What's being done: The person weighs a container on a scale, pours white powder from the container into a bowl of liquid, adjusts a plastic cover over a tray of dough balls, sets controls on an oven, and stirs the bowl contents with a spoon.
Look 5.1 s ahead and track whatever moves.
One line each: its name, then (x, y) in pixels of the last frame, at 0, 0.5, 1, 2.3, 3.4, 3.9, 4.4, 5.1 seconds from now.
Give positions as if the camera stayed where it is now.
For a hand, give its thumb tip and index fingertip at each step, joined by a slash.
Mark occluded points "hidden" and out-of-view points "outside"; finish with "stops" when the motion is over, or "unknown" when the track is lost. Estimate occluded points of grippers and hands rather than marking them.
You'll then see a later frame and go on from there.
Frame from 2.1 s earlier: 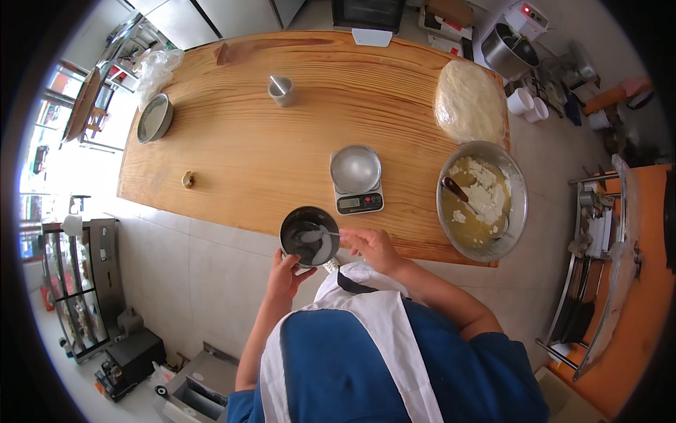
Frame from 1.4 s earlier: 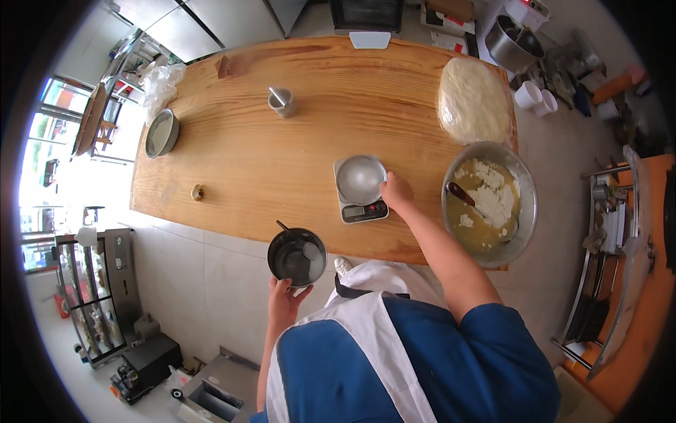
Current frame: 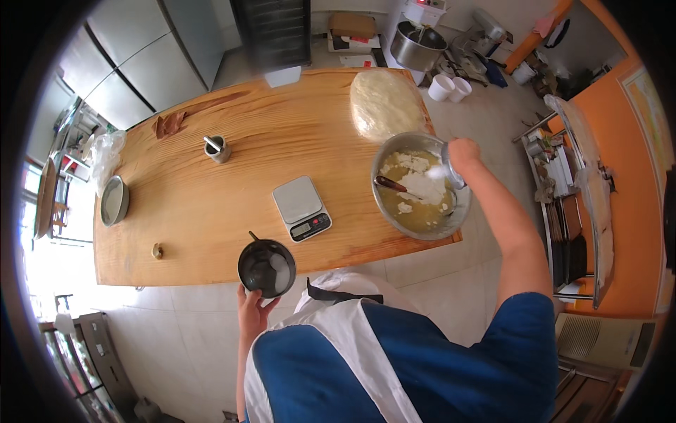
dark metal pot: (266, 269) (263, 274) (264, 265) (339, 338) (539, 249) (563, 220) (557, 154) (549, 97)
shallow silver metal dish: (452, 166) (452, 165) (286, 244) (344, 336) (551, 255) (569, 219) (562, 153) (552, 96)
small metal spoon: (257, 241) (252, 247) (258, 222) (342, 305) (554, 243) (572, 217) (563, 149) (551, 96)
left hand: (259, 293)/(250, 278) (258, 298)/(247, 284) (270, 283)/(256, 271) (334, 353)/(304, 326) (536, 234)/(526, 229) (531, 177)/(525, 176) (468, 146)/(469, 150) (516, 86)/(513, 86)
right hand: (455, 147)/(456, 146) (463, 152)/(461, 148) (309, 219)/(301, 210) (366, 328)/(361, 310) (547, 269)/(541, 258) (567, 232)/(561, 227) (563, 164)/(558, 161) (553, 105)/(550, 104)

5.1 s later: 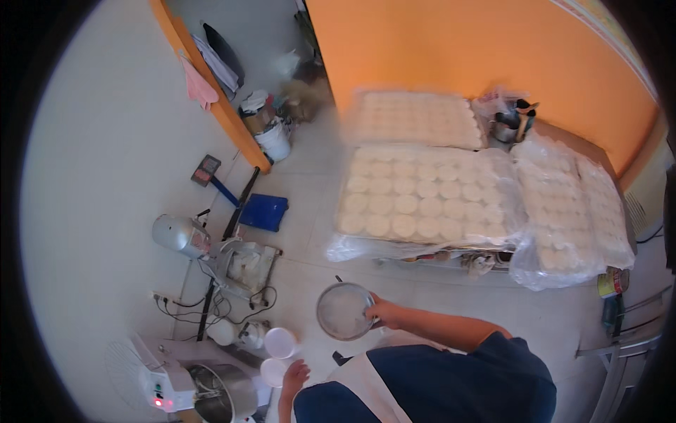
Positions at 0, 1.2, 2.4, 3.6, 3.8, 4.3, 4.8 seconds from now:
dark metal pot: (344, 313) (315, 191) (403, 217) hidden hidden hidden hidden
shallow silver metal dish: (345, 310) (315, 188) (406, 218) hidden hidden hidden hidden
small metal spoon: (339, 279) (331, 180) hidden hidden hidden hidden hidden
left hand: (306, 368)/(304, 361) (250, 236)/(252, 237) (281, 210)/(283, 209) (356, 117)/(356, 119) (357, 117)/(358, 117) (371, 111)/(369, 113) (376, 103)/(374, 106)
right hand: (368, 317)/(359, 295) (318, 198)/(322, 201) (386, 221)/(387, 225) (454, 131)/(455, 130) (436, 122)/(438, 118) (497, 129)/(505, 125) (388, 110)/(408, 103)

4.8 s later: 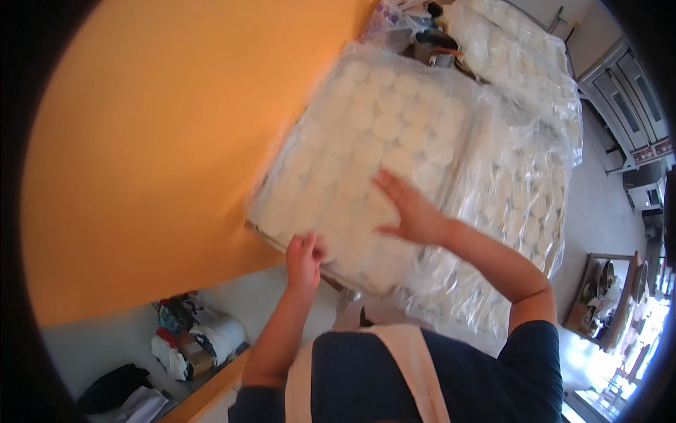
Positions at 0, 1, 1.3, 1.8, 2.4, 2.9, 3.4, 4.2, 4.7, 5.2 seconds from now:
frosted plastic cover sheet: (364, 164) (378, 119) (368, 123) (371, 124) (368, 129) (371, 127) (374, 127) (383, 133) (391, 128) (396, 126)
clear crinkled plastic cover sheet: (507, 206) (507, 206) (507, 206) (507, 206) (507, 206) (507, 206) (507, 206) (507, 206) (509, 226) (510, 224)
left hand: (312, 233)/(313, 239) (277, 187)/(250, 148) (275, 226)/(274, 208) (290, 242)/(287, 221) (311, 258)/(319, 242) (329, 265)/(340, 250) (343, 277)/(354, 264) (302, 170)/(318, 175) (297, 164)/(312, 167) (291, 161)/(306, 163)
right hand: (377, 230)/(376, 180) (429, 173)/(429, 157) (415, 183)/(416, 169) (415, 180)/(416, 165) (412, 186)/(415, 170) (411, 187)/(414, 171) (409, 191)/(414, 174) (367, 294)/(358, 281) (423, 297)/(421, 292) (479, 303)/(481, 299)

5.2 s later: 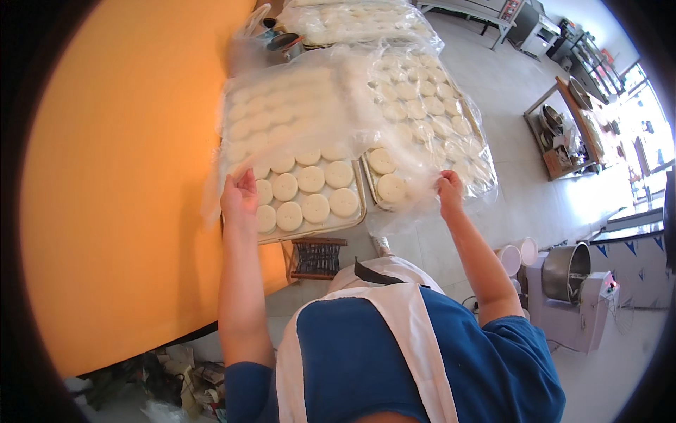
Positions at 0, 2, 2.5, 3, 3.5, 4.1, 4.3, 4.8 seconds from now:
clear crinkled plastic cover sheet: (425, 127) (446, 44) hidden hidden hidden hidden hidden hidden
left hand: (228, 177)/(239, 171) (493, 108)/(493, 104) (465, 105)/(461, 106) (484, 40)/(479, 39) (479, 18)/(476, 17) outside stops
right hand: (438, 180)/(437, 176) (558, 258)/(556, 261) (554, 142)/(552, 141) (539, 121)/(537, 123) (527, 77)/(527, 78) (509, 28)/(513, 31) (503, 18)/(505, 22) (497, 12)/(499, 17)

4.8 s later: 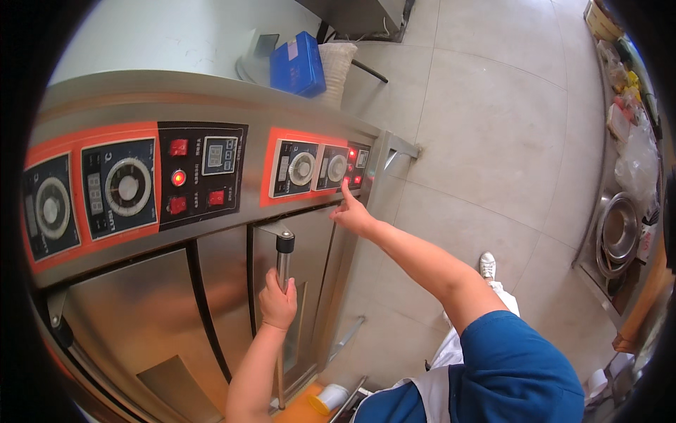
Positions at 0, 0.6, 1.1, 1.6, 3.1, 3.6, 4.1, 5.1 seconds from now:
right hand: (335, 216)/(347, 182) (305, 191)/(319, 159) (291, 178)/(312, 154) (288, 174)/(313, 156) (326, 174)/(342, 156) (355, 192)/(375, 171) (541, 350)/(543, 348) (635, 354)/(639, 350)

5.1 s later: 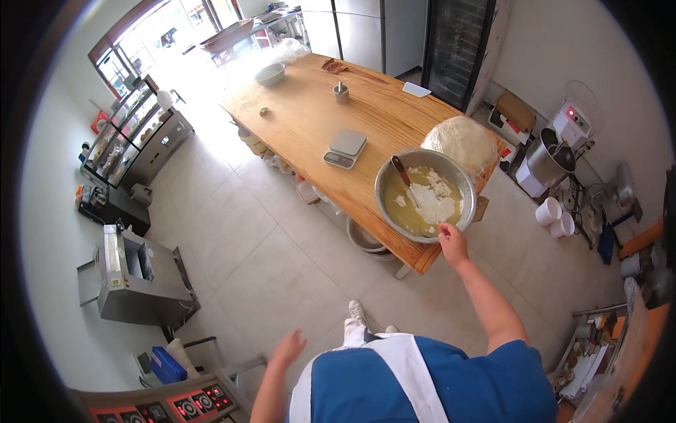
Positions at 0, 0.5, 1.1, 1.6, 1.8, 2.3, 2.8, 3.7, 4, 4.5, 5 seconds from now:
small piece of pastry: (264, 111) (264, 111) (264, 111) (267, 115) (265, 111) (215, 49) hidden hidden hidden hidden hidden
left hand: (305, 341)/(300, 333) (308, 283)/(304, 277) (264, 141)/(264, 136) (270, 119)/(268, 117) (266, 115)/(267, 114) (214, 67)/(223, 66) (194, 86)/(202, 87) (271, 123)/(271, 125) (289, 125)/(289, 127) (234, 115)/(238, 126) (386, 155)/(388, 153)
right hand: (444, 236)/(443, 229) (438, 216)/(435, 210) (362, 181)/(360, 179) (329, 173)/(328, 172) (326, 166)/(324, 165) (321, 158)/(320, 156) (332, 188)/(329, 187) (307, 217)/(308, 218) (300, 220)/(302, 219) (318, 274)/(320, 271) (341, 336)/(345, 331)

